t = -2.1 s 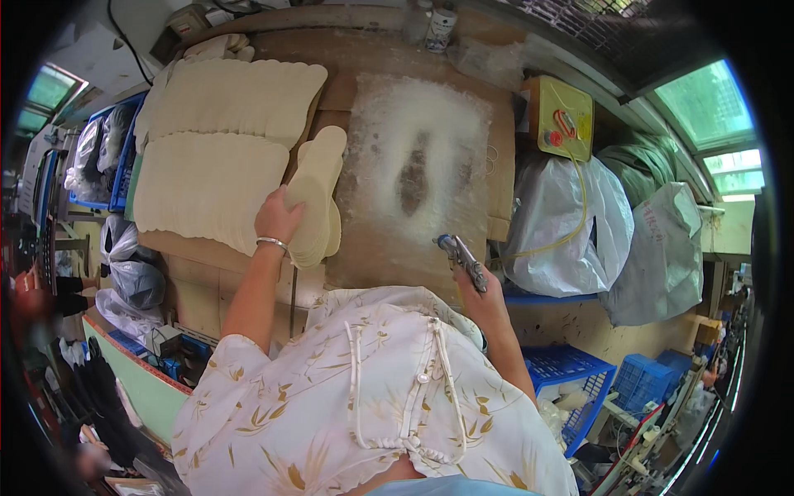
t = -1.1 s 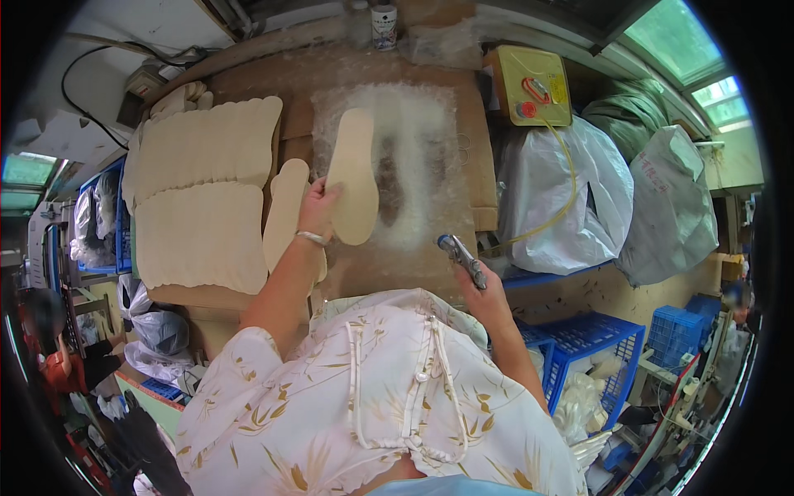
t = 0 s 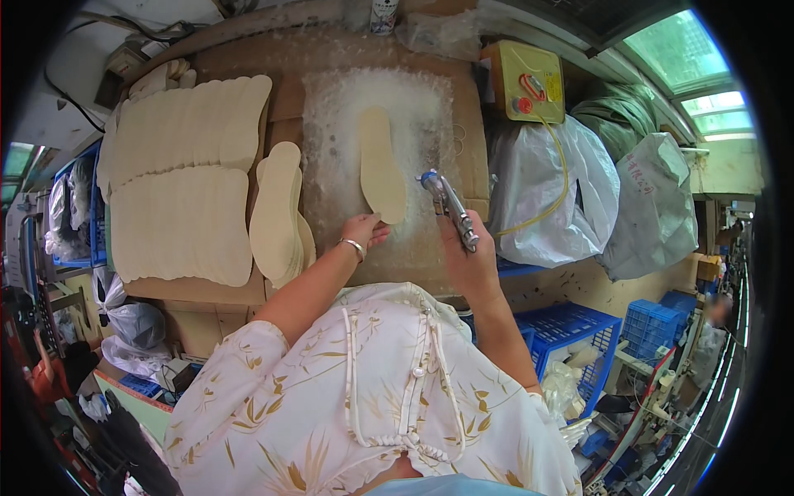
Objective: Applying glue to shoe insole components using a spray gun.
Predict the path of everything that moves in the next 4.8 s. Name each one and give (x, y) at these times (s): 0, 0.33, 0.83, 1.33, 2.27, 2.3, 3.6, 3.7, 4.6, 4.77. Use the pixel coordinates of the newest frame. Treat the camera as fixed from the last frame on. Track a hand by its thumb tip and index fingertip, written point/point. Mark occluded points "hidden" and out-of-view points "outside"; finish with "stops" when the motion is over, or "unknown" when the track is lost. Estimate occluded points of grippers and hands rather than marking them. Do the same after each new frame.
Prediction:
metal spray gun: (449, 207) (454, 203) (440, 219) (447, 218) (454, 217) (454, 220) (454, 244) (446, 253) (455, 262) (445, 274)
right hand: (441, 222)/(450, 224) (444, 218)/(453, 221) (436, 234)/(444, 232) (439, 233)/(449, 232) (445, 237)/(453, 236) (446, 238)/(454, 236) (447, 260)/(456, 256) (445, 268)/(454, 263) (448, 280)/(457, 276) (444, 289)/(453, 283)

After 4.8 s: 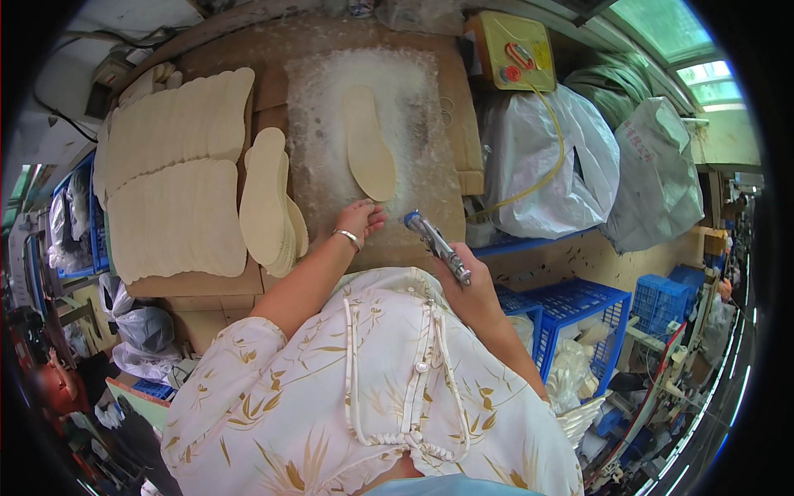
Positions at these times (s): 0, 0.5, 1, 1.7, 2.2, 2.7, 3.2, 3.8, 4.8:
metal spray gun: (437, 246) (447, 244) (449, 255) (454, 246) (455, 235) (474, 225) (431, 206) (411, 218) (384, 198)
beige shoe insole: (368, 144) (368, 144) (368, 144) (368, 144) (367, 142) (370, 136) (165, 146) (110, 151) (105, 156)
left hand: (372, 205)/(372, 201) (372, 207)/(372, 201) (371, 208)/(372, 202) (369, 209)/(370, 202) (370, 199)/(370, 196) (358, 177)/(360, 169) (157, 207)/(157, 195) (108, 183)/(109, 177) (207, 192)/(199, 176)
right hand: (437, 261)/(446, 254) (442, 265)/(450, 260) (444, 272)/(454, 267) (449, 262)/(458, 260) (450, 253)/(460, 247) (472, 246)/(468, 243) (435, 222)/(433, 230) (409, 223)/(410, 231) (380, 217)/(381, 225)

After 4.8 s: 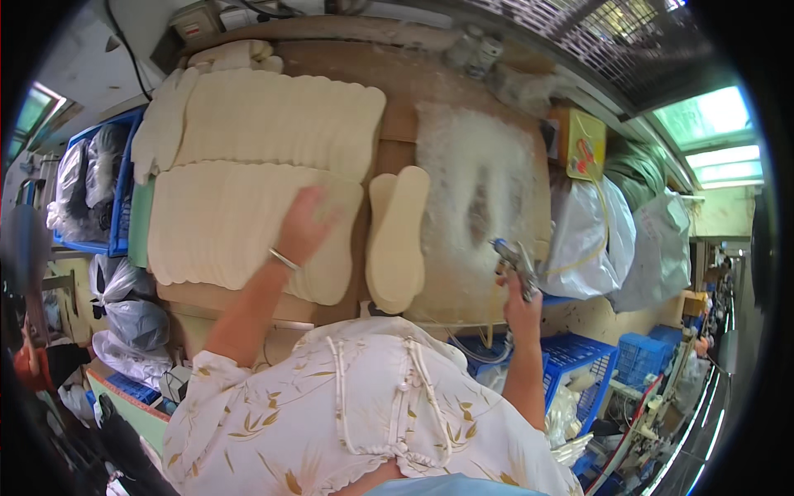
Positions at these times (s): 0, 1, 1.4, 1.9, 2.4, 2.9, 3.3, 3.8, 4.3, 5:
metal spray gun: (516, 264) (557, 299) (552, 281) (561, 262) (566, 257) (560, 264) (558, 265) (553, 272) (555, 257) (546, 277)
beige shoe insole: (401, 238) (474, 203) (479, 209) (484, 209) stops
left hand: (336, 212)/(321, 190) (460, 207)/(452, 201) (464, 251)/(458, 251) (472, 246)/(459, 242) (476, 247)/(457, 237) (448, 268)/(438, 256) (441, 280)/(434, 269) (441, 285)/(433, 273) stops
right hand: (513, 278)/(506, 284) (553, 308)/(545, 310) (551, 297)/(548, 290) (557, 277)/(555, 275) (561, 269)/(560, 270) (559, 276)/(557, 275) (555, 278)/(553, 277) (551, 284)/(551, 287) (549, 270)/(548, 271) (543, 288)/(544, 288)

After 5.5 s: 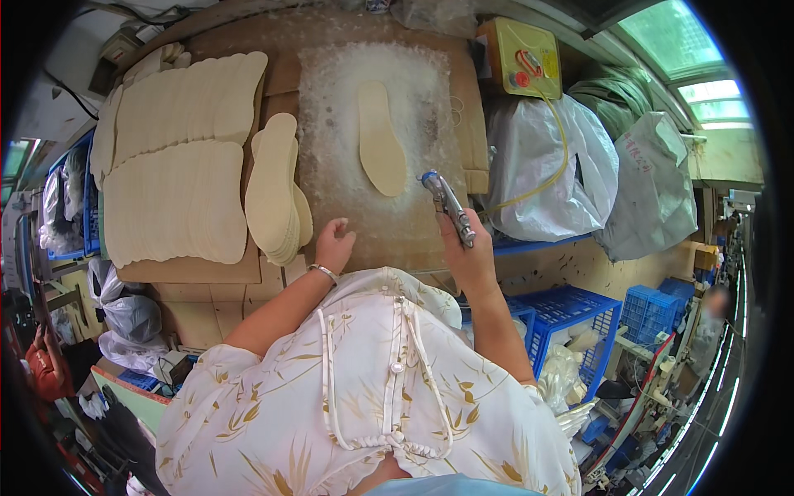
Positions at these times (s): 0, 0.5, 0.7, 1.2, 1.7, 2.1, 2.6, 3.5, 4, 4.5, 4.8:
metal spray gun: (449, 206) (435, 229) (449, 227) (440, 241) (452, 245) (449, 256) (456, 263) (466, 232) (421, 202) (425, 209) (420, 217)
beige shoe insole: (380, 139) (380, 139) (380, 139) (380, 139) (380, 139) (380, 139) (380, 139) (378, 125) (136, 105) (115, 128) (114, 132)
left hand: (351, 235)/(344, 221) (353, 236)/(346, 224) (354, 236)/(347, 224) (356, 238)/(349, 226) (357, 239)/(351, 226) (358, 239)/(353, 226) (366, 226)/(363, 217) (360, 152)/(363, 150) (124, 149)/(127, 143) (109, 157)/(111, 154) (109, 165)/(108, 167)
right hand: (438, 222)/(448, 222) (434, 244)/(443, 240) (440, 245)/(450, 242) (438, 257)/(447, 253) (445, 261)/(453, 260) (445, 272)/(453, 268) (449, 280)/(456, 276) (464, 246)/(458, 248) (421, 212)/(418, 218) (420, 217)/(422, 224) (415, 224)/(416, 228)

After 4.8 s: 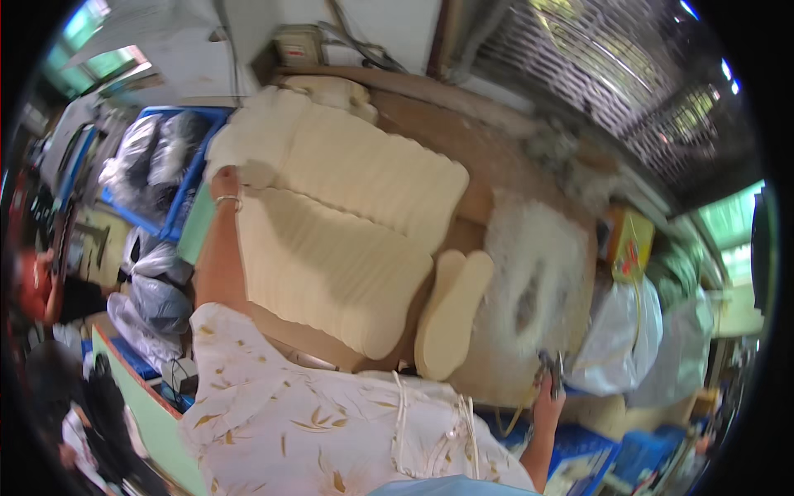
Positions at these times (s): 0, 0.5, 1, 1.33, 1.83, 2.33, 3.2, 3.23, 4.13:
metal spray gun: (552, 371) (540, 363) (561, 381) (569, 391) (581, 365) (578, 351) (583, 352) (585, 351) (582, 358)
beige shoe insole: (263, 134) (279, 137) stops
beige shoe insole: (454, 312) (458, 311) (519, 311) (522, 291) (534, 296) stops
left hand: (242, 165)/(236, 165) (434, 323)/(423, 296) (489, 311)/(489, 300) (503, 291)/(496, 284) (506, 319)/(502, 317) (503, 324)/(498, 323) (495, 336)/(490, 334) (494, 337)/(489, 335) (483, 356)/(479, 352)
right hand: (550, 376)/(543, 376) (534, 375)/(531, 376) (557, 389)/(550, 392) (564, 401)/(559, 403) (576, 379)/(572, 374) (573, 362)/(571, 360) (578, 362)/(576, 364) (578, 361)/(577, 364) (574, 368)/(574, 369)

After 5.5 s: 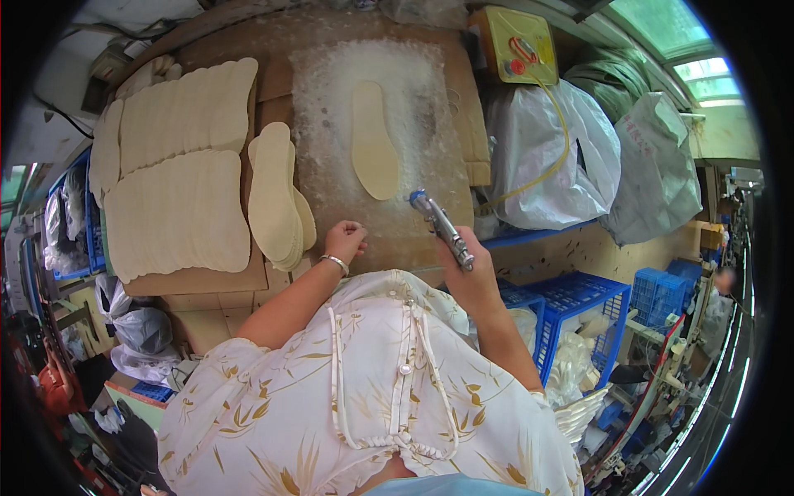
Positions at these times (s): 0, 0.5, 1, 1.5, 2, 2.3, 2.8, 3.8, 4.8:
metal spray gun: (442, 227) (439, 238) (443, 251) (449, 259) (454, 264) (452, 236) (465, 233) (402, 214) (413, 213)
beige shoe insole: (373, 141) (373, 141) (373, 141) (373, 141) (373, 141) (376, 142) (370, 136) (106, 135) (103, 147)
left hand: (365, 231)/(361, 228) (365, 230)/(362, 228) (365, 232)/(362, 230) (365, 232)/(364, 230) (361, 214)/(359, 210) (371, 197)/(367, 193) (375, 184)/(377, 185) (116, 162)/(116, 156) (280, 215)/(257, 194)
right hand: (437, 244)/(446, 238) (437, 256)/(446, 250) (438, 270)/(448, 263) (444, 278)/(452, 272) (449, 281)/(458, 274) (448, 255)/(459, 248) (463, 249)/(462, 243) (398, 223)/(399, 224) (406, 225)/(411, 230)

